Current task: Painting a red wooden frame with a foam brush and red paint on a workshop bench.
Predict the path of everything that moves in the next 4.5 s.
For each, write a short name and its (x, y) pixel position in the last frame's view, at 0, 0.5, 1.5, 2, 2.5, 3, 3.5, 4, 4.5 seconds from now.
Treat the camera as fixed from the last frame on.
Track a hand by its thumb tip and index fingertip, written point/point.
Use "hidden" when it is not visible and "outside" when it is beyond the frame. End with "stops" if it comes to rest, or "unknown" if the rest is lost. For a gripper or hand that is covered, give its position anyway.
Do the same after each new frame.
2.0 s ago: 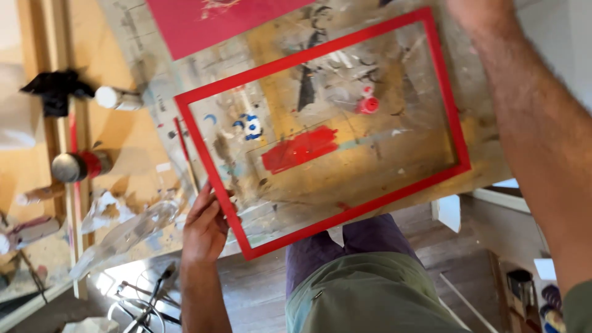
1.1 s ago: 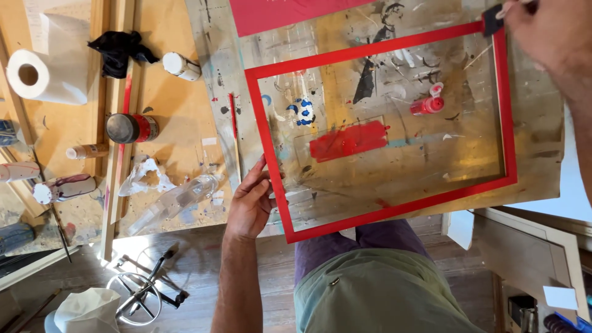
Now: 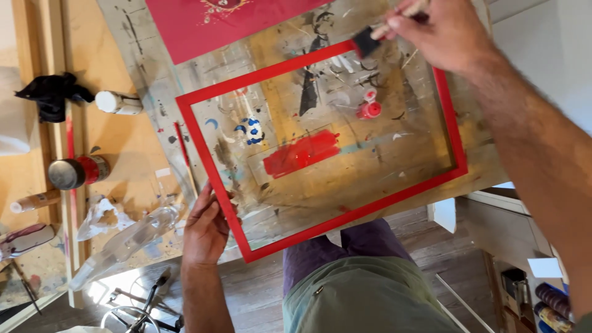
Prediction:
black foam brush with wooden handle: (382, 31) (464, 72) (217, 91) (371, 48) (435, 57) (503, 183) (410, 182) (260, 244) (234, 185)
left hand: (217, 205)/(210, 183) (219, 206)/(212, 183) (215, 213)/(210, 185) (211, 217)/(206, 190) (212, 217)/(207, 191) (212, 214)/(208, 186) (212, 215)/(205, 188) (211, 216)/(207, 188) (217, 217)/(212, 189)
right hand: (405, 16)/(399, 16) (476, 72)/(486, 79) (234, 101)/(231, 93) (424, 52)/(423, 49) (448, 61)/(470, 65) (517, 188)/(523, 180) (408, 186)/(426, 186) (245, 254)/(258, 251) (223, 161)/(230, 175)

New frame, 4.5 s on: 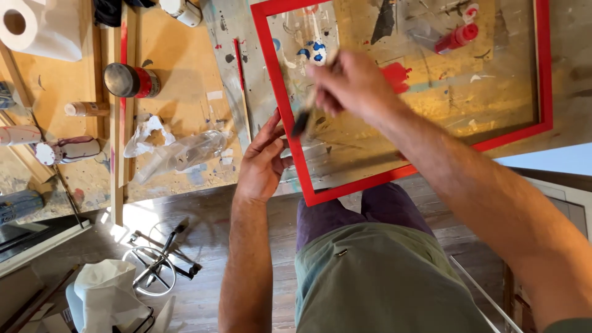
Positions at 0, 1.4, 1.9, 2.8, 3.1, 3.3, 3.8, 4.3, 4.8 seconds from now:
red wooden frame: (412, 80) (400, 79) stops
black foam brush with wooden handle: (308, 106) (410, 91) (402, 95) (402, 95) (402, 95) (402, 95) (402, 95) (373, 99) (341, 105)
clear plastic spray bottle: (185, 154) (185, 154) (185, 154) (204, 208) (245, 164) (386, 184) (503, 213) (561, 194) (468, 133)
left hand: (282, 142)/(279, 113) (250, 140)/(261, 137) (238, 186)/(234, 182) (222, 212)/(184, 182) (290, 189)/(242, 150) (365, 226)/(337, 162) (409, 133)/(418, 133) (411, 97)/(424, 83) (317, 114)/(317, 104)
right hand: (309, 72)/(312, 90) (421, 104)/(425, 87) (280, 123)/(276, 111) (166, 198)/(160, 188) (278, 198)/(249, 136) (372, 168)/(388, 134) (500, 192)/(503, 173) (545, 162)/(534, 158) (417, 122)/(438, 126)

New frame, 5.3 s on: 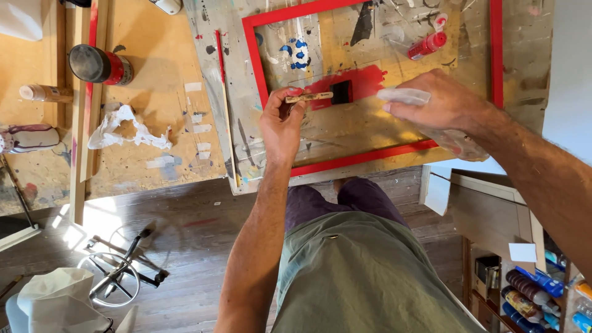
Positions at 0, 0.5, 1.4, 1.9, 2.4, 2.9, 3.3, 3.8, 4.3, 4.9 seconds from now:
black foam brush with wooden handle: (327, 95) (322, 94) (308, 96) (293, 102) (314, 97) (325, 95) (368, 68) (334, 85) (330, 84) (351, 78)
clear plastic spray bottle: (435, 120) (421, 112) (453, 120) (430, 130) (441, 131) (445, 129) (464, 138) (485, 158) (496, 171) (497, 173)
left hand: (302, 106)/(297, 99) (297, 101)/(290, 93) (281, 100)/(275, 104) (266, 106)/(260, 109) (287, 108)/(280, 102) (297, 102)/(289, 93) (355, 73)/(357, 59) (315, 89)/(317, 76) (326, 86)/(325, 74) (344, 80)/(348, 69)
right hand: (395, 110)/(399, 113) (380, 105)/(381, 101) (410, 100)/(413, 94) (392, 118)/(399, 128) (400, 116)/(413, 125) (406, 115)/(418, 117) (435, 109)/(435, 112) (464, 127)/(468, 140) (473, 146)/(485, 165) (474, 148)/(480, 162)

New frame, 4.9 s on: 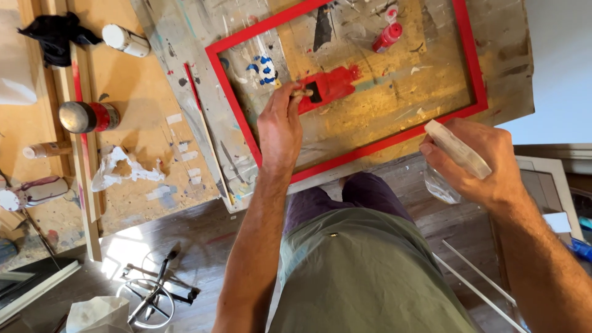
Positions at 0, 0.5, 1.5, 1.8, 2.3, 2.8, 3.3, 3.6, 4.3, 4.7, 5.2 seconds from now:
black foam brush with wooden handle: (306, 93) (316, 95) (311, 100) (284, 109) (294, 104) (269, 117) (269, 118) (268, 117) (289, 109) (291, 110) (286, 105)
clear plastic spray bottle: (450, 166) (437, 169) (429, 192) (431, 193) (429, 195) (427, 194) (420, 196) (418, 196) (412, 198) stops
left hand: (298, 96)/(299, 85) (309, 98)/(310, 88) (293, 104)/(293, 95) (268, 118)/(268, 108) (276, 114)/(274, 104) (251, 128)/(250, 119) (251, 130)/(249, 120) (250, 130)/(250, 123) (270, 121)/(266, 111) (274, 123)/(271, 114) (270, 110)/(261, 107)
right hand: (424, 145)/(433, 158) (413, 152)/(413, 152) (406, 173)/(407, 176) (409, 175)/(409, 179) (406, 179)/(406, 182) (406, 177)/(406, 181) (399, 179)/(399, 179) (396, 179)/(397, 181) (392, 181)/(393, 182) stops

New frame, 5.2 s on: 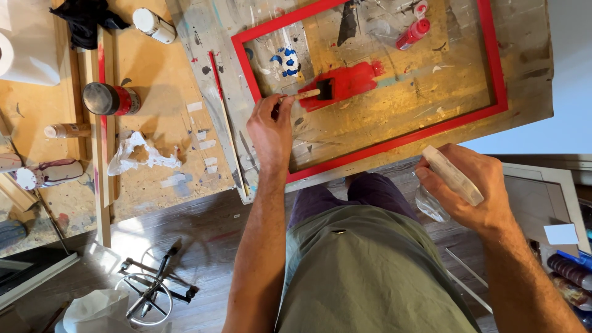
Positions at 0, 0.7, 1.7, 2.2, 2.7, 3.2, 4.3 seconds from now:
black foam brush with wooden handle: (311, 93) (311, 101) (296, 105) (300, 104) (313, 92) (344, 96) (362, 86)
clear plastic spray bottle: (443, 187) (439, 183) (148, 188) (172, 162) (178, 164) stops
left hand: (294, 98)/(284, 96) (291, 113)/(279, 106) (227, 176)/(198, 155) (213, 165)/(167, 142) (184, 209)/(180, 215) (233, 210)/(229, 232) (248, 204)/(242, 226)
right hand: (420, 170)/(421, 174) (417, 164)/(420, 167) (118, 223)/(120, 163) (295, 121)/(288, 112) (313, 91)/(317, 83) (354, 99)/(359, 92) (391, 91)/(393, 83)

